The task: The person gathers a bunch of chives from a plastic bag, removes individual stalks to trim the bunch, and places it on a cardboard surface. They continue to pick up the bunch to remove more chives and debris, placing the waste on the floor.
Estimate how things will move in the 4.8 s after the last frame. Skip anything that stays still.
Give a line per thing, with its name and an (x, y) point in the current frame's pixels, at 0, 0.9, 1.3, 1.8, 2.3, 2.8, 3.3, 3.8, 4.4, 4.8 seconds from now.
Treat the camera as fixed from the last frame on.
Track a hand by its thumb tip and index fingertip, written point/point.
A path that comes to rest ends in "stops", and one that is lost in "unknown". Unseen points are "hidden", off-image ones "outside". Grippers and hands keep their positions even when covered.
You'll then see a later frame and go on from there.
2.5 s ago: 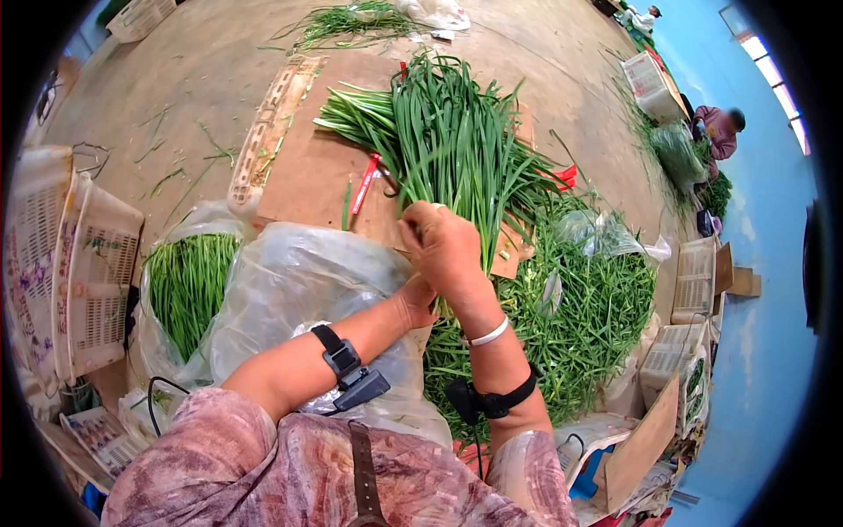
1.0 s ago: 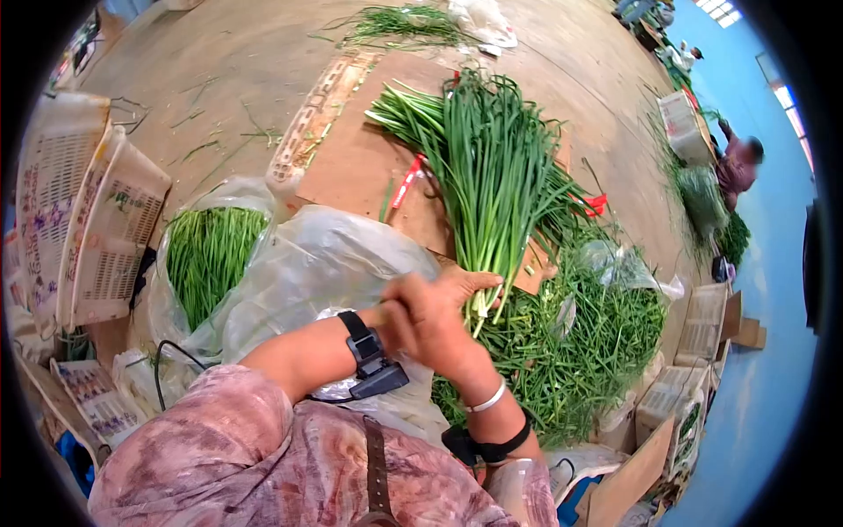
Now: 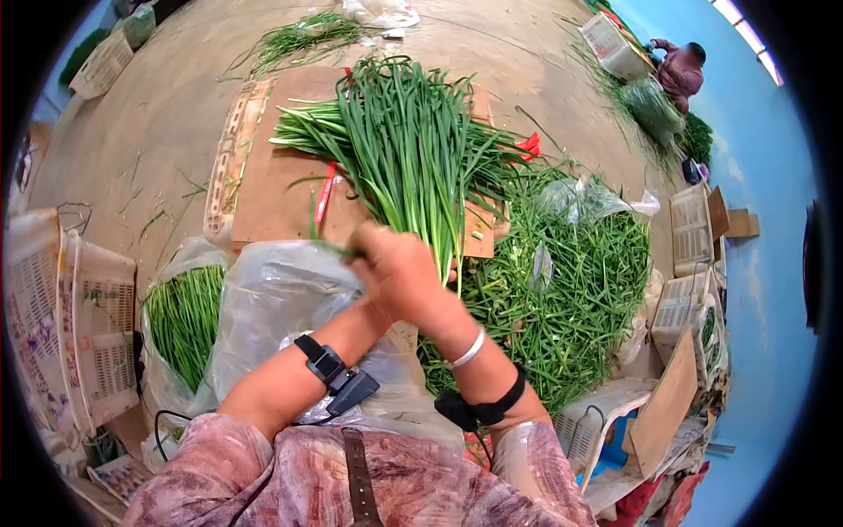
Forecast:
few loose chive leaves: (329, 248) (522, 195) (456, 190) (489, 186) (452, 164) (479, 200) (330, 291) (275, 338) hidden hidden
left hand: (414, 242)/(439, 248) (391, 239)/(439, 238) (405, 246)/(435, 248) (414, 248)/(445, 245) (415, 250)/(443, 246) (419, 238)/(441, 241) (415, 237)/(439, 247) (421, 241)/(444, 245) (414, 235)/(444, 240) (398, 224)/(442, 242)
right hand: (358, 252)/(364, 243) (495, 192)/(490, 194) (443, 211)/(452, 217) (467, 195)/(466, 203) (450, 205)/(456, 214) (447, 213)/(449, 213) (377, 263)/(376, 254) (336, 318)/(332, 308) (508, 257)/(519, 257) (439, 194)/(452, 203)

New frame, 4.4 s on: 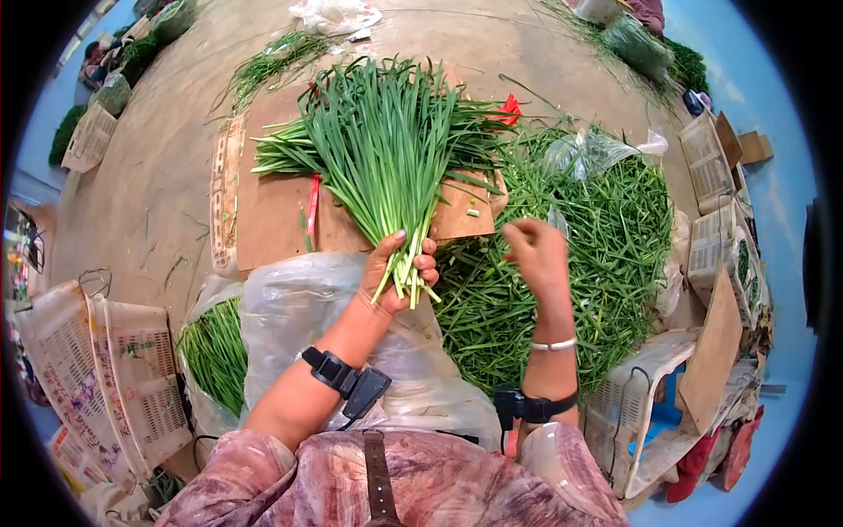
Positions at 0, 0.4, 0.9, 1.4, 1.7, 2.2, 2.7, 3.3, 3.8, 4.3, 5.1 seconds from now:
bunch of green chives: (387, 161) (385, 163) (387, 160) (377, 156) (375, 157) (368, 155) (371, 152) (384, 165) (382, 166) stops
single chive stalk: hidden hidden hidden (429, 167) (439, 177) (421, 170) (420, 138) (496, 189) (487, 205) (484, 242) hidden
left hand: (398, 228)/(432, 226) (379, 221)/(430, 228) (403, 244)/(428, 232) (370, 242)/(414, 232) (372, 237)/(412, 226) (362, 238)/(416, 213) (360, 240)/(416, 213) (378, 235)/(429, 206) (388, 238)/(430, 209) (386, 237)/(434, 214) (385, 233)/(425, 218)
right hand: (504, 229)/(518, 227) (415, 182)/(431, 187) (444, 163)/(450, 161) (427, 170)/(428, 169) (440, 169)/(438, 170) (419, 147)/(413, 138) (420, 110)/(423, 113) (542, 139)/(538, 144) (549, 160)/(546, 167) (536, 216)/(534, 223) (624, 253)/(629, 248)

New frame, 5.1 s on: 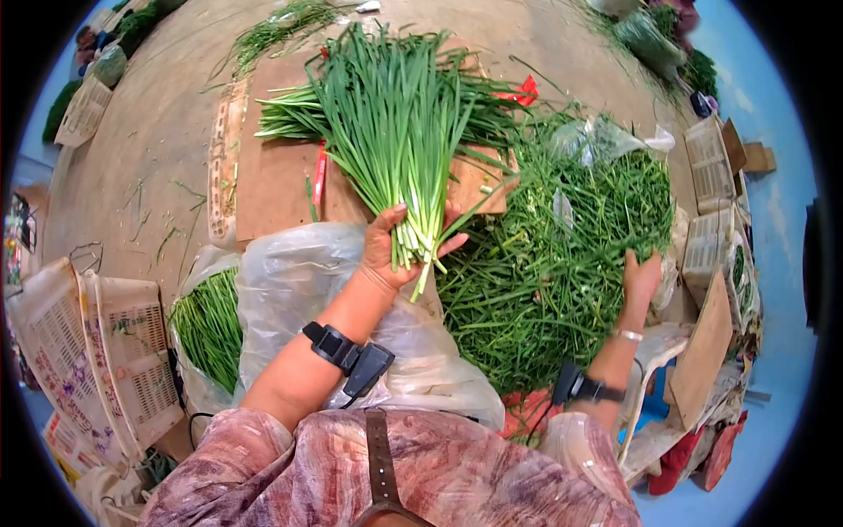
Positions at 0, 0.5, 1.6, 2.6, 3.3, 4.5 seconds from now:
bunch of green chives: (398, 138) (394, 135) (450, 134) outside (572, 5) (437, 12)
left hand: (401, 204)/(442, 191) (433, 209)/(448, 208) (480, 251)/(457, 211) (463, 48)/(446, 8) (545, 27)/outside (313, 49)/(326, 21)
right hand: (631, 243)/(635, 239) (471, 180)/(445, 195) (441, 194)/(444, 167) (424, 130)/(433, 80) (477, 76)/(498, 38) (375, 86)/(358, 79)

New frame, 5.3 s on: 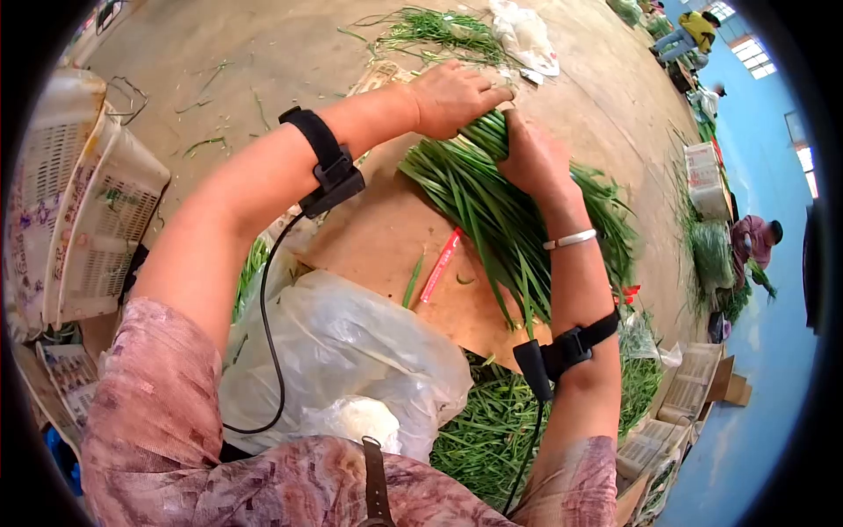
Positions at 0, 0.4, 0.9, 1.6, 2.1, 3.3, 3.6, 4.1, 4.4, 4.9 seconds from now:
bunch of green chives: (540, 184) (513, 171) (508, 171) (521, 191) (489, 199) (459, 190) stops
left hand: (457, 116)/(500, 92) (431, 61)/(426, 60) (437, 63)/(445, 72) (480, 143)/(472, 126) (425, 109)/(426, 83) (202, 251)/(185, 235) (193, 248)/(180, 230) (180, 263)/(167, 246) stops
right hand: (507, 153)/(508, 126) (493, 169)/(495, 120) (480, 160)/(504, 122) (470, 175)/(503, 128) (476, 188)/(489, 132) (508, 265)/(516, 242) (491, 253)/(493, 228) (441, 246)/(441, 212) (444, 281)/(452, 247) (419, 265)/(418, 236)

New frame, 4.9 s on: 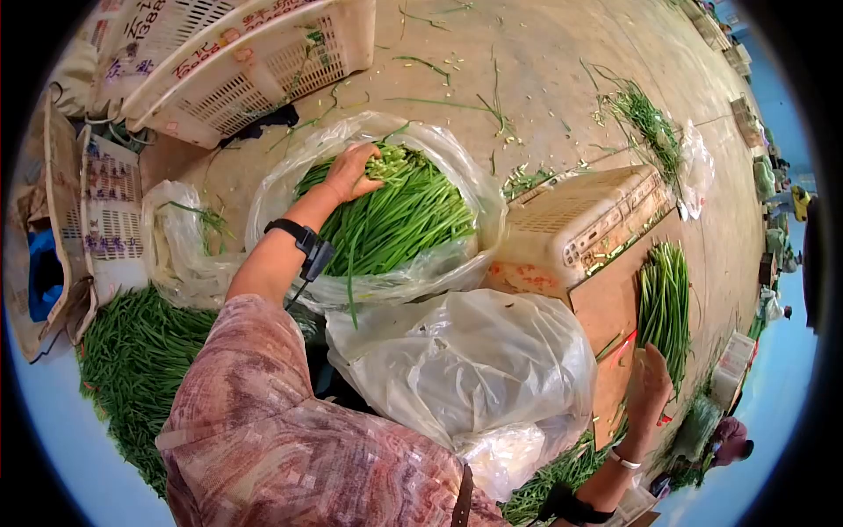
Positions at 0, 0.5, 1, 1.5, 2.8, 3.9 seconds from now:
bunch of green chives: (353, 184) (341, 187) (400, 197) (436, 223) (349, 251) (647, 267)
left hand: (378, 177)/(379, 153) (371, 171)/(374, 151) (417, 193)/(408, 172) (423, 200)/(419, 178) (395, 168)/(409, 139) (367, 213)/(372, 157)
right hand: (639, 360)/(648, 343) (549, 262)/(551, 234) (392, 220)/(408, 188) (424, 208)/(435, 202) (329, 236)/(345, 210) (779, 302)/(782, 263)

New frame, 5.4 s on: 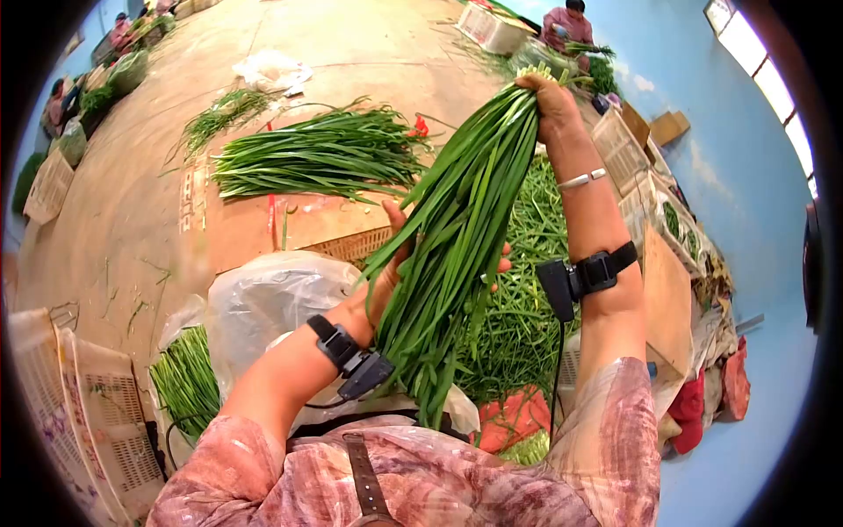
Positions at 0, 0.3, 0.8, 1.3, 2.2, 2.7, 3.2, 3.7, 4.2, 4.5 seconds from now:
bunch of green chives: (461, 231) (470, 254) (468, 214) (427, 195) (349, 232) (333, 240) (336, 246) stops
short chive scraps: hidden hidden hidden hidden hidden hidden (418, 264) (470, 248) (468, 252) (431, 265)
left hand: (388, 196)/(495, 216) (461, 247)/(498, 254) (467, 249)/(477, 229) (402, 231)/(417, 216) (323, 259)/(341, 231) (301, 277)/(318, 257) (289, 256)/(320, 210) (292, 262)/(322, 223) stops
right hand: (517, 72)/(517, 75) (523, 128)/(525, 132) (593, 162)/(574, 155) (549, 195)/(545, 182) (437, 223)/(456, 207) (483, 221)/(478, 223) (427, 253)/(423, 246) (457, 252)/(454, 254) (449, 259)/(447, 263) (419, 264)/(419, 264)

